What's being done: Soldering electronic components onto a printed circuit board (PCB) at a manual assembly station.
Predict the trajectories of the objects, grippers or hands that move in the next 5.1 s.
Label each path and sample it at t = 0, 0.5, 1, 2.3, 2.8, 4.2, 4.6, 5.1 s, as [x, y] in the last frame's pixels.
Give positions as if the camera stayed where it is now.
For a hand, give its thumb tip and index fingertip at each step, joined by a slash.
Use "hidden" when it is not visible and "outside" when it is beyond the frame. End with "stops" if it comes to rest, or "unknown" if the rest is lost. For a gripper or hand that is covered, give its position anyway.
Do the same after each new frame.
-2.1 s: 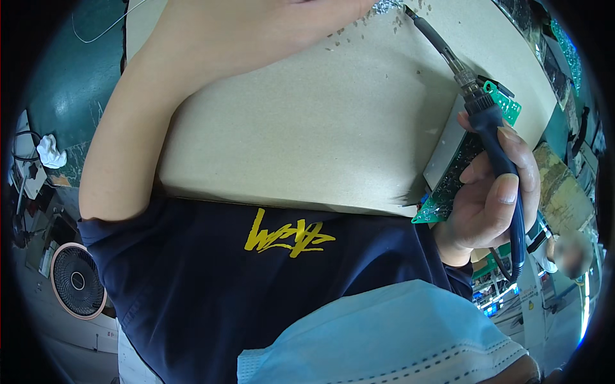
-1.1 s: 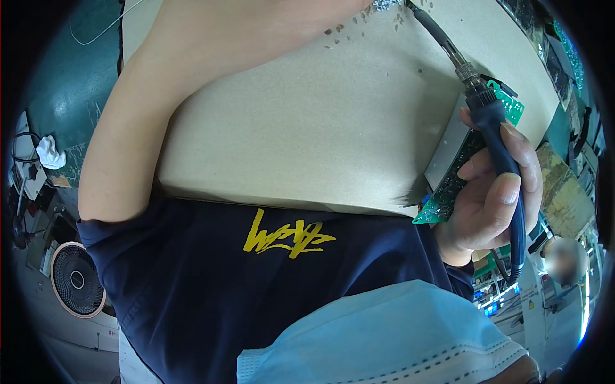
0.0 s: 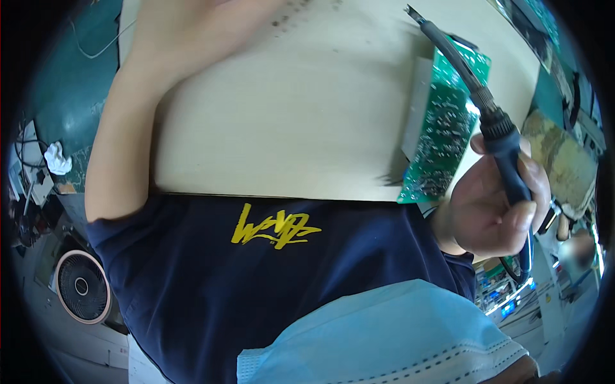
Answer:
blue-handled soldering iron: [501, 137] [495, 198] [468, 211] [469, 210] [469, 210] [468, 217] [466, 224] [460, 225]
green circuit board: [446, 123] [424, 119] [409, 132] [412, 136] [412, 138] stops
thin silver solder wire: [104, 50] [201, 75] [224, 86] [238, 82] [253, 87] stops
left hand: outside [412, 85]/[419, 86] [404, 116]/[408, 117] [398, 113]/[397, 114] [406, 125]/[414, 131] [411, 126]/[416, 133] [410, 125]/[418, 133] [422, 126]/[427, 134]
right hand: [527, 236]/[524, 153] [499, 249]/[503, 218] [472, 265]/[472, 232] [477, 258]/[474, 226] [476, 258]/[473, 227] [469, 269]/[472, 237] [465, 276]/[469, 247] [460, 281]/[461, 249]

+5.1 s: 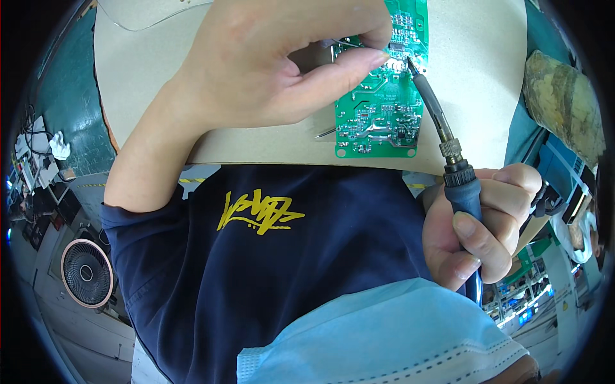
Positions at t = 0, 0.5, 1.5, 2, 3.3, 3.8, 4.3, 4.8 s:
blue-handled soldering iron: [462, 188] [472, 197] [515, 117] [519, 120] [507, 156] [495, 170] [445, 67] [506, 89]
green circuit board: [382, 77] [384, 77] [379, 69] [381, 70] [379, 69] [379, 70] [334, 26] hidden
thin silver solder wire: [138, 30] [140, 37] [136, 29] [135, 40] [120, 47] [129, 53] [50, 124] hidden
left hand: [372, 43]/[371, 41] [365, 43]/[366, 45] [351, 39]/[352, 31] [358, 36]/[363, 33] [325, 20]/[321, 7] [346, 5]/[354, 9] [349, 56]/[268, 22] unknown
right hand: [466, 280]/[465, 225] [463, 294]/[472, 236] [517, 215]/[527, 120] [517, 221]/[530, 140] [522, 237]/[531, 186] [506, 262]/[511, 199] [389, 158]/[426, 70] [473, 150]/[498, 90]

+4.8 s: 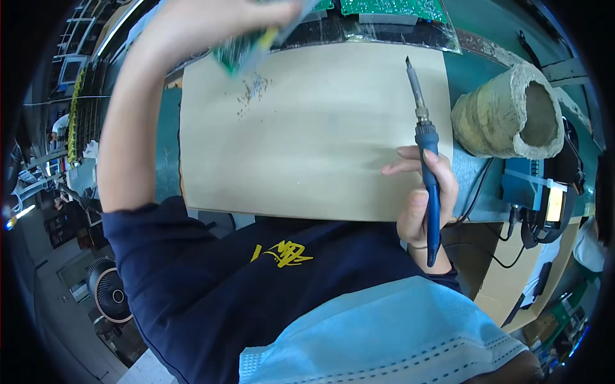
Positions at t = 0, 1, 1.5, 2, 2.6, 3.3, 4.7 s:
blue-handled soldering iron: [428, 146] [431, 142] [440, 136] [442, 137] [427, 139] [417, 181] [420, 178]
green circuit board: hidden hidden hidden [141, 84] [249, 119] [305, 155] [307, 175]
thin silver solder wire: [86, 97] hidden hidden hidden [125, 150] [168, 159] [229, 124]
right hand: [413, 194]/[424, 149] [430, 186]/[436, 141] [444, 176]/[451, 138] [446, 171]/[450, 133] [429, 173]/[433, 134] [435, 210]/[428, 181] [446, 216]/[431, 179]

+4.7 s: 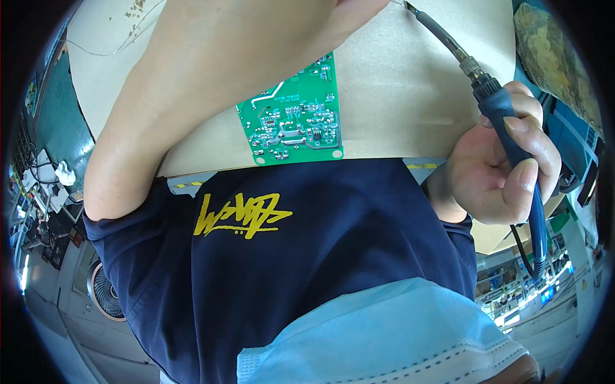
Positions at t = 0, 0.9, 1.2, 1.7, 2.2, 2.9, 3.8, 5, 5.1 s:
blue-handled soldering iron: [495, 108] [503, 111] [517, 127] [502, 132] [462, 159] [450, 173] [451, 170] [577, 230] [591, 184]
green circuit board: [291, 91] [291, 91] [291, 91] [295, 64] [297, 66] [303, 77] [305, 77] [303, 59] [298, 56]
thin silver solder wire: [104, 54] hidden [52, 110] [80, 112] [82, 113] [82, 112] [83, 110] [88, 97] [79, 99]
left hand: outside outside outside [242, 3]/outside [248, 22]/[238, 15] [273, 40]/[263, 41] [278, 41]/[268, 41] [258, 37]/[265, 30] [254, 42]/[260, 35]
right hand: [526, 180]/[518, 120] [532, 185]/[522, 122] [541, 214]/[540, 144] [531, 234]/[526, 163] [482, 272]/[472, 199] [466, 281]/[459, 215] [470, 280]/[464, 210] [555, 257]/[590, 231] [575, 229]/[596, 202]

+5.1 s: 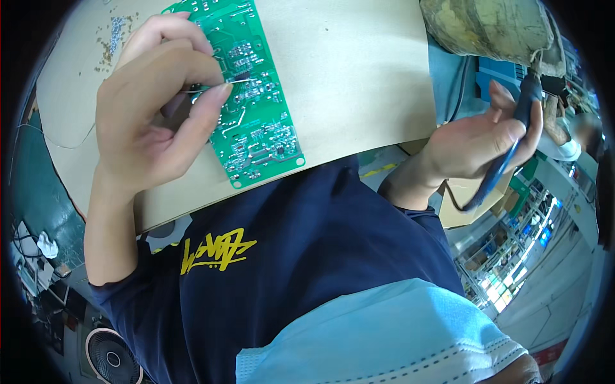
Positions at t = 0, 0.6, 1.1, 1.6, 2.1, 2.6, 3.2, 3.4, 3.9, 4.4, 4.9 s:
blue-handled soldering iron: [525, 106] [380, 155] [377, 152] [375, 150] [374, 149] [376, 149] [378, 149] [378, 151] [362, 167] [349, 175] [422, 92]
green circuit board: [242, 92] [254, 105] [252, 104] [245, 106] [252, 103] [251, 103] [251, 103] [249, 103] [252, 104] [251, 105] [240, 105]
thin silver solder wire: [69, 147] [71, 160] [76, 155] [78, 156] [77, 152] [76, 153] [75, 153] [75, 154] [75, 156] [75, 159] [72, 164]
left hand: [207, 87]/[212, 80] [225, 89]/[219, 85] [225, 86]/[216, 82] [245, 81]/[231, 76] [228, 84]/[220, 80] [226, 85]/[217, 81] [225, 87]/[216, 81] [222, 84]/[213, 83] [223, 85]/[217, 84] [222, 86]/[216, 85] [200, 67]/[194, 70]
right hand: [524, 148]/[538, 119] [430, 235]/[403, 181] [424, 230]/[397, 177] [421, 226]/[394, 175] [418, 223]/[392, 175] unknown

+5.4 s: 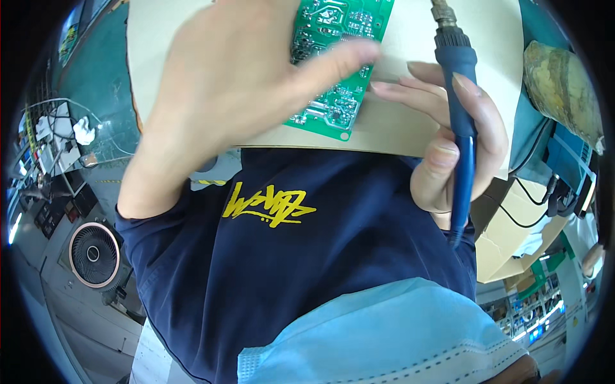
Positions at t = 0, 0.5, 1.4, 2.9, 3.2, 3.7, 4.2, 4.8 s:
blue-handled soldering iron: [458, 77] [546, 104] [524, 91] [525, 80] [525, 77] [571, 177] [587, 189] [506, 38]
green circuit board: [336, 53] outside hidden hidden hidden hidden hidden hidden
green circuit board: hidden hidden hidden hidden hidden [227, 7] [373, 52] [368, 55]
thin silver solder wire: [101, 125] hidden hidden hidden hidden [67, 52] hidden [86, 47]
left hand: [374, 43]/[301, 15] [330, 13]/outside unknown
right hand: [437, 165]/[467, 65] [535, 168]/[545, 103] [523, 159]/[528, 107] [532, 125]/[534, 86] [530, 120]/[531, 79] [534, 224]/[568, 193] [558, 213]/[585, 198] [591, 123]/[534, 27]

